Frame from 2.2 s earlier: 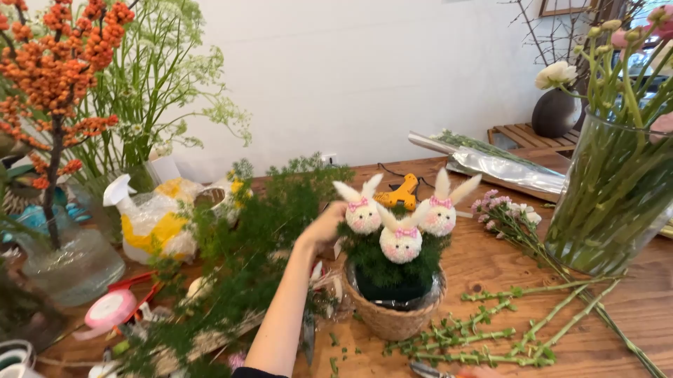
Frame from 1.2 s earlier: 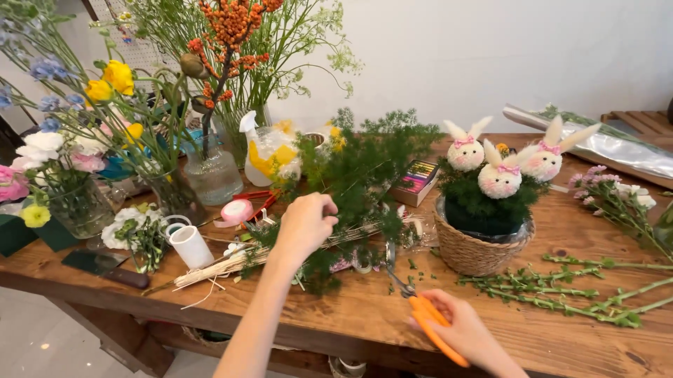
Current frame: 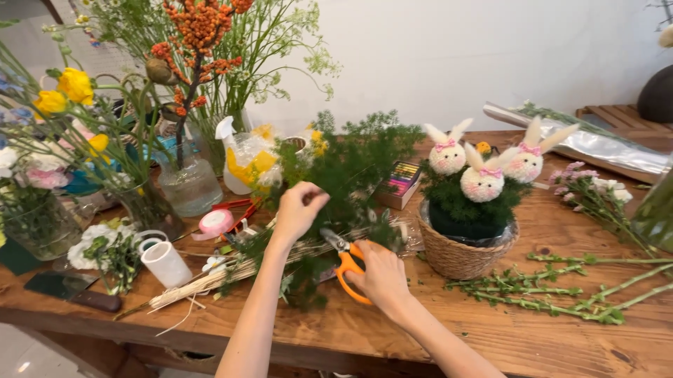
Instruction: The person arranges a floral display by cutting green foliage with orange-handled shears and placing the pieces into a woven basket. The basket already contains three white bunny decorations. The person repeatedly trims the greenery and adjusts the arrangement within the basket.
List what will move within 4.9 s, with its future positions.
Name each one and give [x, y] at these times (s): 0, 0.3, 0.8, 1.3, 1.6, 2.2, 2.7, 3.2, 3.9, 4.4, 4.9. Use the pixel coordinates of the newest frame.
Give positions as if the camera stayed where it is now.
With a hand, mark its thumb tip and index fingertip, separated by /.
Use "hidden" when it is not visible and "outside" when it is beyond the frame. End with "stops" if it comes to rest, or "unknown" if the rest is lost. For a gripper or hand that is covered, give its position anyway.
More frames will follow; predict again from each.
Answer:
orange-handled shears: [348, 260] [409, 303] [449, 309] [449, 309] [449, 309] [449, 309] [449, 309] [449, 309] [440, 311] [430, 313] [397, 289]
small green fern sprig: hidden [344, 190] [469, 265] [576, 195] [540, 179] [528, 190] [532, 190] [522, 190] hidden hidden hidden
left hand: [328, 198]/[326, 196] [363, 194]/[362, 187] [477, 272]/[482, 266] [441, 267]/[446, 257] [419, 286]/[425, 279] [406, 284]/[411, 278] [407, 280]/[411, 272] [408, 283]/[412, 275] [294, 248]/[296, 239] [363, 253]/[365, 227] [372, 214]/[356, 202]
right hand: [350, 273]/[356, 247] [411, 315]/[413, 283] [488, 284]/[476, 296] [558, 206]/[550, 209] [512, 195]/[505, 185] [511, 193]/[501, 185] [515, 195]/[505, 186] [513, 198]/[500, 179] [457, 329]/[452, 296] [440, 334]/[441, 293] [397, 298]/[405, 273]

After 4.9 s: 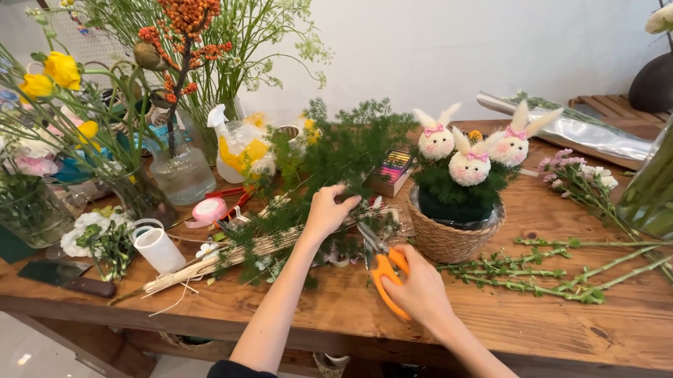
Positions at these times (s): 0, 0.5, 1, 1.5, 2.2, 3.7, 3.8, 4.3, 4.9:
orange-handled shears: [385, 269] [377, 246] [409, 290] [411, 291] [411, 291] [394, 283] [388, 274] [380, 269] [378, 269]
small green fern sprig: hidden [357, 189] [424, 175] [429, 179] [429, 178] hidden hidden hidden hidden
left hand: [360, 196]/[345, 185] [360, 203]/[357, 202] [429, 177]/[421, 191] [431, 188]/[432, 187] [418, 192]/[416, 171] [369, 211]/[369, 210] [369, 205]/[372, 198] [366, 207]/[363, 212] [364, 212]/[365, 206]
right hand: [384, 276]/[392, 253] [372, 258]/[389, 232] [404, 301]/[413, 274] [407, 299]/[416, 273] [407, 300]/[416, 276] [388, 287]/[397, 268] [381, 277]/[392, 262] [368, 257]/[363, 259] [376, 238]/[353, 258]

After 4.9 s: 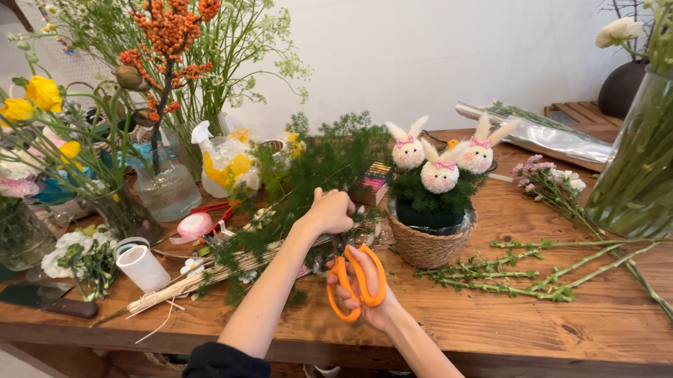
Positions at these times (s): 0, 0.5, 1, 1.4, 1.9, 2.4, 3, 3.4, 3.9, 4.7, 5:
orange-handled shears: [352, 275] [393, 285] [433, 309] [433, 308] [431, 309] [433, 309] [432, 309] [432, 310] [423, 308] [317, 277] [311, 281]
small green fern sprig: [364, 217] [391, 204] [459, 236] [458, 242] [459, 241] [461, 244] [454, 236] [454, 234] [446, 237] stops
left hand: [341, 221]/[340, 215] [384, 213]/[387, 218] [437, 236]/[451, 233] [436, 232]/[450, 233] [448, 244]/[452, 234] [436, 237]/[445, 241] [432, 229]/[439, 234] [431, 231]/[438, 236] [247, 214]/[256, 210] [304, 239]/[304, 233] [306, 240]/[305, 237]
right hand: [350, 246]/[329, 266] [376, 280]/[389, 302] [426, 310]/[430, 289] [426, 309]/[431, 289] [425, 310]/[432, 289] [425, 311]/[431, 287] [425, 310]/[432, 292] [426, 310]/[430, 291] [418, 311]/[423, 287] [313, 286]/[326, 258] [304, 285]/[320, 262]

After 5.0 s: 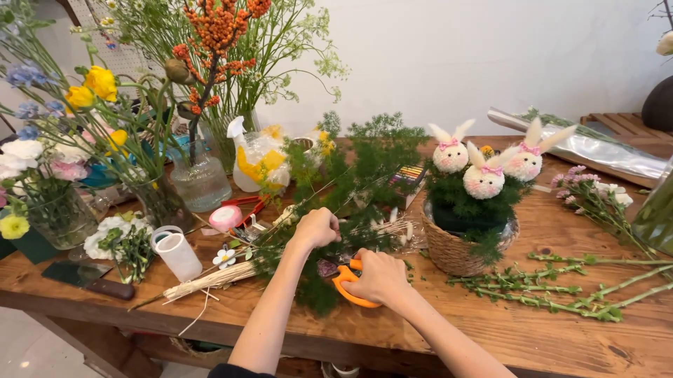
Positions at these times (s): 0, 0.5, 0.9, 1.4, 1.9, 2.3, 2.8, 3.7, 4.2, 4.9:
orange-handled shears: [349, 280] [355, 286] [354, 281] [501, 327] [521, 342] [533, 342] [514, 336] [513, 336] [511, 335] [468, 336]
small green fern sprig: hidden hidden [339, 236] [414, 270] [452, 293] [429, 247] [452, 231] [463, 229] [459, 232] [457, 235]
left hand: [342, 239]/[341, 236] [338, 232]/[333, 236] [340, 225]/[333, 231] [403, 272]/[406, 279] [442, 303]/[446, 306] [440, 263]/[439, 256] [466, 236]/[460, 223] [464, 237]/[466, 235] [465, 247]/[455, 228] [290, 225]/[296, 221]
right hand: [343, 284]/[357, 263] [343, 285]/[365, 265] [353, 285]/[364, 267] [482, 325]/[487, 320] [503, 348]/[500, 329] [510, 338]/[521, 328] [508, 347]/[519, 326] [511, 348]/[516, 325] [508, 348]/[516, 325] [451, 350]/[459, 323]

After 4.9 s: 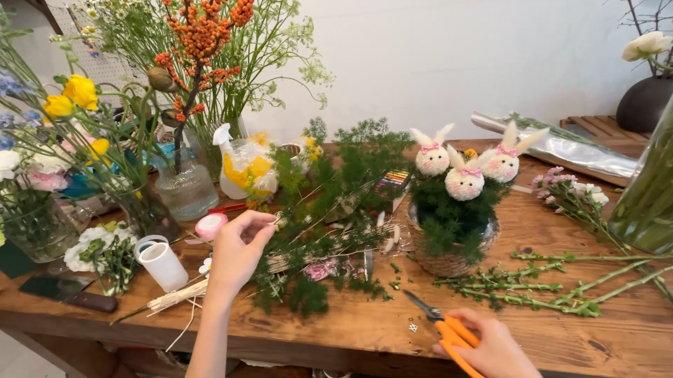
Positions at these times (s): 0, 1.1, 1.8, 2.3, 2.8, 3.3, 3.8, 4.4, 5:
orange-handled shears: [450, 333] [399, 260] [362, 227] [358, 224] [447, 299] [508, 338] [485, 322] stops
small green fern sprig: hidden hidden hidden [351, 181] [372, 241] [430, 293] [437, 274] [538, 245] [520, 245]
left hand: [271, 228]/[277, 224] [359, 193]/[345, 177] [348, 187]/[341, 176] [349, 182]/[348, 179] [363, 243]/[362, 252] [414, 297]/[406, 303] [423, 285]/[432, 284] [475, 273]/[478, 254] [436, 286]/[444, 282]
right hand: [433, 347]/[441, 320] [383, 253]/[380, 263] [352, 236]/[373, 220] [356, 233]/[369, 218] [445, 303]/[428, 298] [491, 331]/[470, 321] [474, 335]/[481, 302] [519, 263]/[510, 258] [511, 239]/[505, 230]

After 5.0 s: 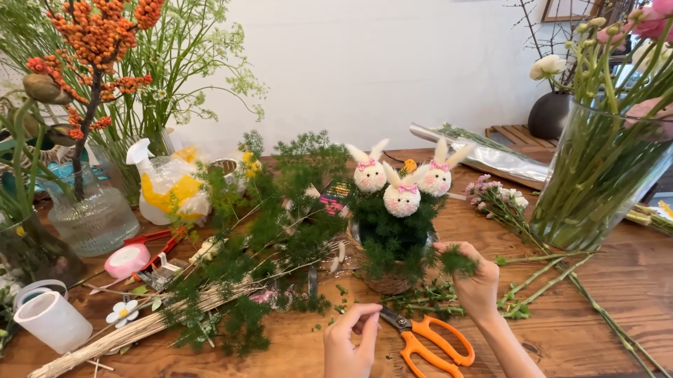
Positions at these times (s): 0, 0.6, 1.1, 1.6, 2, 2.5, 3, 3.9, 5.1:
small green fern sprig: [454, 261] [440, 262] [434, 261] [440, 263] [437, 263] [440, 262] [443, 266] [445, 327] [392, 351]
left hand: [375, 315]/[384, 309] [373, 317]/[383, 312] [368, 318]/[378, 314] [368, 319]/[378, 314] [367, 320]/[377, 315] [362, 324]/[372, 315] [358, 328]/[367, 318] [428, 321]/[431, 322] [380, 349]/[379, 346]
right hand: [446, 256]/[440, 248] [436, 256]/[429, 248] [441, 270]/[429, 249] [457, 269]/[435, 251] [443, 262]/[429, 251] [431, 264]/[432, 244] [439, 266]/[433, 255] [452, 326]/[437, 314] [383, 328]/[374, 334]

